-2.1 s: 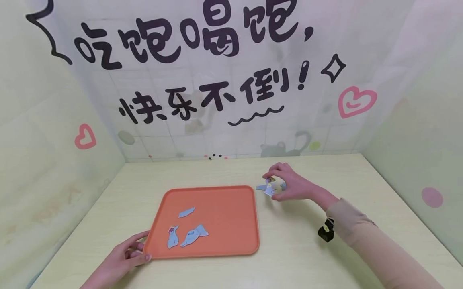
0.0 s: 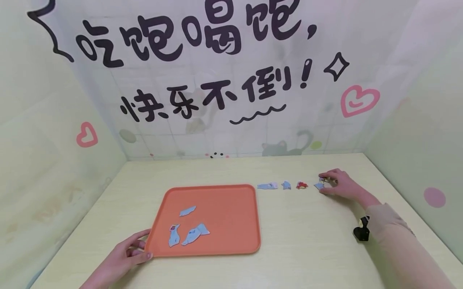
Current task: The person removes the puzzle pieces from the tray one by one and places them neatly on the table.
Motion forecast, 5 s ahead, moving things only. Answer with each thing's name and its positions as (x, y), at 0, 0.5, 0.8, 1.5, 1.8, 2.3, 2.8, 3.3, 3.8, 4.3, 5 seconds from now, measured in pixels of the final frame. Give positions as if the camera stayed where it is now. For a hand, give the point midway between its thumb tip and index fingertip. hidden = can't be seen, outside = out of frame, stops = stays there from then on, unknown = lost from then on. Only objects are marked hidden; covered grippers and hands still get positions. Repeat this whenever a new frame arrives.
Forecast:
right hand: (310, 182) (310, 183) (310, 182) (311, 183) (312, 183) (303, 174) (267, 166) (222, 170) (187, 186) (179, 203) (180, 212)

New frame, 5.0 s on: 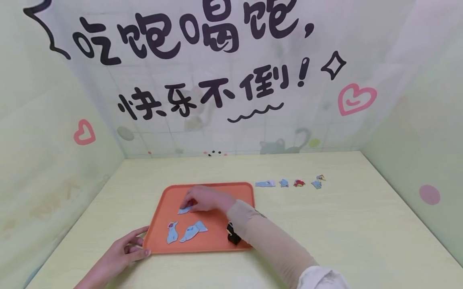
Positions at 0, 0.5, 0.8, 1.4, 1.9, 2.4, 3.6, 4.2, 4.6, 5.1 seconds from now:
narrow light blue puzzle piece: (185, 210) (188, 209) (194, 204) (218, 190) (239, 188) (254, 196) (267, 211) stops
right hand: (178, 210) (181, 208) (187, 203) (212, 189) (233, 188) (247, 196) (260, 211) stops

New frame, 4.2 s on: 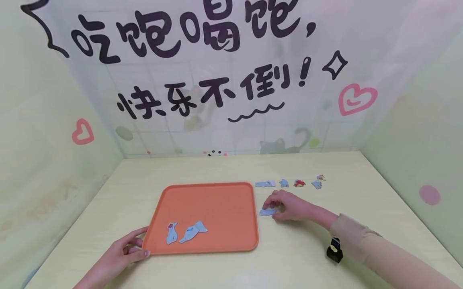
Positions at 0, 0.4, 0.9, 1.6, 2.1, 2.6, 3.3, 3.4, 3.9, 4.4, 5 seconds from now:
wide curved blue puzzle piece: (190, 234) (190, 234) (190, 234) (190, 234) (190, 234) (190, 234) (189, 233) (189, 233) (189, 232) (193, 220) (227, 200)
right hand: (261, 212) (261, 213) (258, 212) (229, 200) (201, 211) (182, 221) (181, 233) (181, 233) (182, 231) (189, 219) (220, 200)

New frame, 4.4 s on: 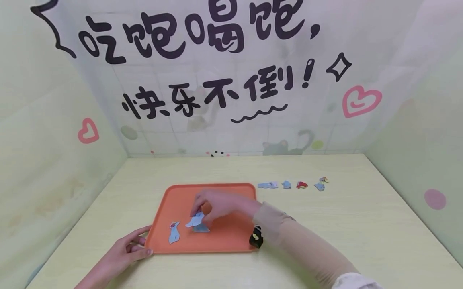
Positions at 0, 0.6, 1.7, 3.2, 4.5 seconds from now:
wide curved blue puzzle piece: (195, 220) (229, 201) (283, 210) (293, 212) (294, 212)
right hand: (191, 219) (223, 201) (276, 209) (287, 213) (243, 201)

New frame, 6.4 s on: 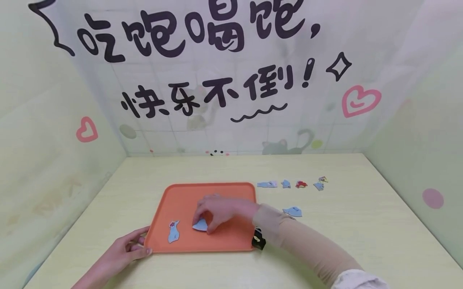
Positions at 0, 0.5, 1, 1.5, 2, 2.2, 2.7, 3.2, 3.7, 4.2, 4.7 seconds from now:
triangular blue puzzle piece: (200, 226) (212, 214) (234, 205) (255, 199) (285, 198) (296, 199) (314, 205) (318, 210) stops
right hand: (193, 227) (204, 216) (226, 206) (247, 202) (276, 200) (287, 201) (305, 205) (308, 211) (308, 211) (307, 211) (299, 202)

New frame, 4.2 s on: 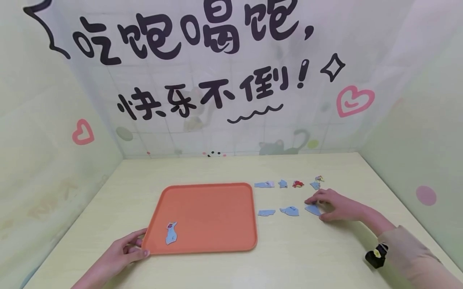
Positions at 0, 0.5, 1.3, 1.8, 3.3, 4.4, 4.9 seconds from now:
right hand: (303, 210) (296, 201) (240, 187) (205, 190) (166, 229) (172, 233) (172, 231)

